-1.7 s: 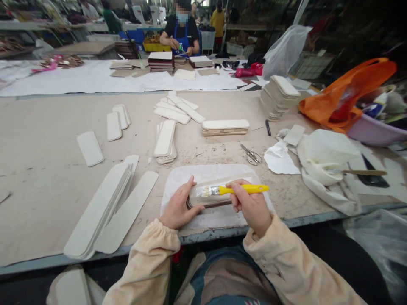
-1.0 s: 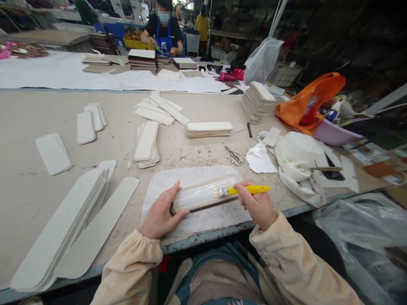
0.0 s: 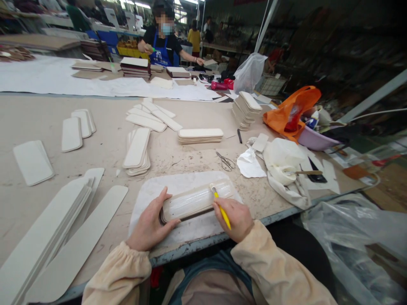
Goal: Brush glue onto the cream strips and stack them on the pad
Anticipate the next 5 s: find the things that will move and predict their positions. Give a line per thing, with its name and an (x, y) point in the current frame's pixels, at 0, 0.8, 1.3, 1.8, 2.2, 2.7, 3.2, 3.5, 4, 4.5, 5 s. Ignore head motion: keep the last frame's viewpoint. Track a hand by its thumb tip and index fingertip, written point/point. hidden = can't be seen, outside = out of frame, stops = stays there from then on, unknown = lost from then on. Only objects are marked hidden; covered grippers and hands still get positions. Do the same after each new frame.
yellow-handled glue brush: (221, 208) (203, 207) (196, 210) (194, 216) (191, 210) (254, 206) (272, 206) (273, 207) (277, 210) (256, 211) (254, 193)
cream rounded strip: (83, 242) (83, 242) (83, 242) (83, 242) (83, 242) (83, 242) (83, 242) (106, 225) (108, 253) (259, 277) (241, 226)
left hand: (175, 218)/(165, 189) (177, 224)/(161, 188) (177, 224)/(162, 188) (176, 222)/(163, 188) (176, 220)/(162, 188) (176, 222)/(166, 191) (93, 232)/(92, 220) (93, 234)/(87, 235) (97, 231)/(88, 227) (205, 256)/(206, 240) (180, 231)/(175, 221)
right hand: (215, 208)/(210, 204) (198, 204)/(195, 205) (191, 209)/(189, 211) (193, 213)/(190, 218) (189, 208)/(184, 209) (248, 200)/(243, 200) (268, 199)/(263, 198) (271, 203)/(264, 198) (272, 206)/(266, 199) (244, 219)/(249, 212) (241, 194)/(247, 191)

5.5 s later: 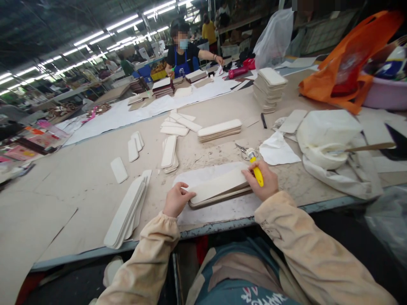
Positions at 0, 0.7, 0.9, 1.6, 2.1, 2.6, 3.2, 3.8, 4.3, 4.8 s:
yellow-handled glue brush: (256, 169) (252, 171) (244, 175) (257, 176) (261, 170) (291, 143) (303, 144) (304, 146) (302, 146) (286, 152)
cream rounded strip: (218, 184) (222, 183) (228, 181) (237, 180) (242, 177) (352, 188) outside (368, 186) (362, 187) (349, 190)
wider beige rounded strip: hidden hidden hidden hidden hidden (257, 192) (282, 188) (284, 187) (282, 188) (265, 192)
left hand: (194, 193)/(188, 189) (196, 193)/(192, 190) (196, 192)/(192, 189) (194, 192)/(192, 188) (195, 193)/(194, 185) (254, 191)/(249, 192) (281, 185)/(272, 183) (291, 222)/(281, 212) (287, 223)/(280, 215) (269, 224)/(259, 214)
right hand: (243, 171)/(250, 171) (245, 173)/(247, 172) (237, 179)/(238, 179) (245, 178)/(250, 176) (246, 175)/(257, 172) (274, 151)/(287, 145) (289, 147)/(300, 146) stops

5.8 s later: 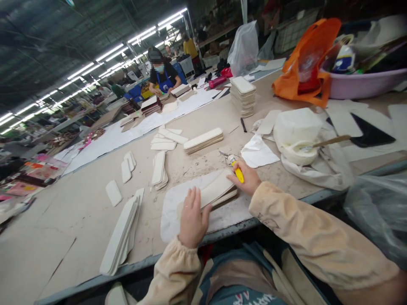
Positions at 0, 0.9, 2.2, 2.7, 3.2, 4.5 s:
yellow-handled glue brush: (237, 169) (238, 171) (264, 154) stops
cream rounded strip: (213, 190) (208, 195) (255, 201) (254, 204) (255, 203) (250, 200)
left hand: (208, 206)/(200, 190) (188, 211)/(180, 200) (263, 227)/(261, 213) (259, 227)/(259, 216) (259, 229)/(258, 216) (251, 222)/(253, 211)
right hand: (229, 176)/(236, 171) (231, 178)/(237, 172) (253, 159)/(261, 154) stops

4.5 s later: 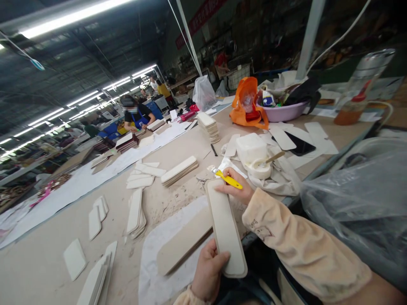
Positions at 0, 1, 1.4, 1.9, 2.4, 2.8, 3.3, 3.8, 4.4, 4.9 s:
yellow-handled glue brush: (227, 179) (227, 179) (228, 179) (207, 160) (197, 152) (199, 153) (209, 210) (169, 247) (202, 218) (188, 233)
cream rounded strip: (226, 228) (226, 228) (208, 232) (180, 183) (178, 168) stops
wider beige rounded strip: (226, 228) (226, 228) (207, 234) (180, 184) (178, 169) hidden hidden hidden hidden hidden
left hand: (231, 254)/(232, 239) (231, 255)/(233, 240) (198, 256)/(199, 240) (161, 191)/(157, 188) (162, 173)/(158, 172) (158, 180)/(156, 179) (171, 278)/(156, 246) (172, 273)/(151, 246) stops
right hand: (217, 189)/(226, 179) (218, 188)/(226, 179) (218, 185)/(226, 179) (198, 167)/(206, 161) (192, 157)/(195, 152) (193, 157)/(197, 153) (203, 208)/(203, 208) (164, 245)/(169, 251) (196, 216)/(201, 221) (180, 233)/(186, 235)

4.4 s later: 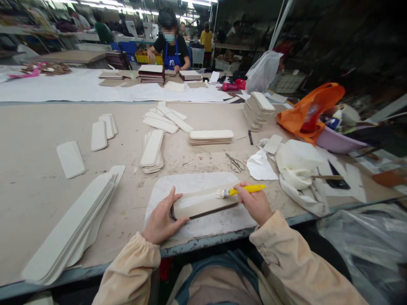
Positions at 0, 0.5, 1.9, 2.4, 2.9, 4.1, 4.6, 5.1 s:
yellow-handled glue brush: (241, 191) (232, 197) (243, 200) (206, 223) (237, 217) (207, 212) (209, 213) (202, 209)
right hand: (237, 186)/(236, 193) (226, 193)/(225, 198) (239, 199)/(236, 196) (203, 222)/(198, 219) (235, 217)/(230, 213) (201, 212)/(199, 212) (205, 211)/(203, 215) (199, 207)/(198, 211)

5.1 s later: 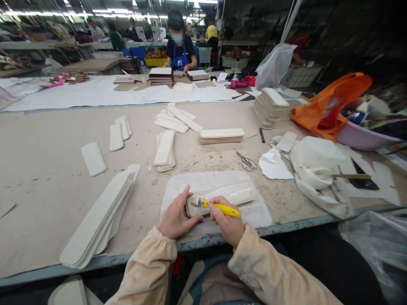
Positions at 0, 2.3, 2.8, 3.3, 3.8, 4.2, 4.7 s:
yellow-handled glue brush: (216, 206) (303, 214) (289, 220) (285, 197) (265, 183) (259, 185) (257, 184)
cream rounded strip: (94, 217) (100, 205) (206, 232) (246, 215) (232, 197) (228, 198) (227, 199)
left hand: (199, 217)/(188, 186) (101, 207)/(87, 202) (191, 231)/(185, 241) (213, 227)/(208, 221) (198, 201)/(191, 196) stops
right hand: (213, 204)/(211, 208) (298, 208)/(292, 205) (276, 228)/(278, 219) (272, 200)/(280, 200) (255, 184)/(259, 184) (251, 186)/(254, 184) (250, 187)/(250, 184)

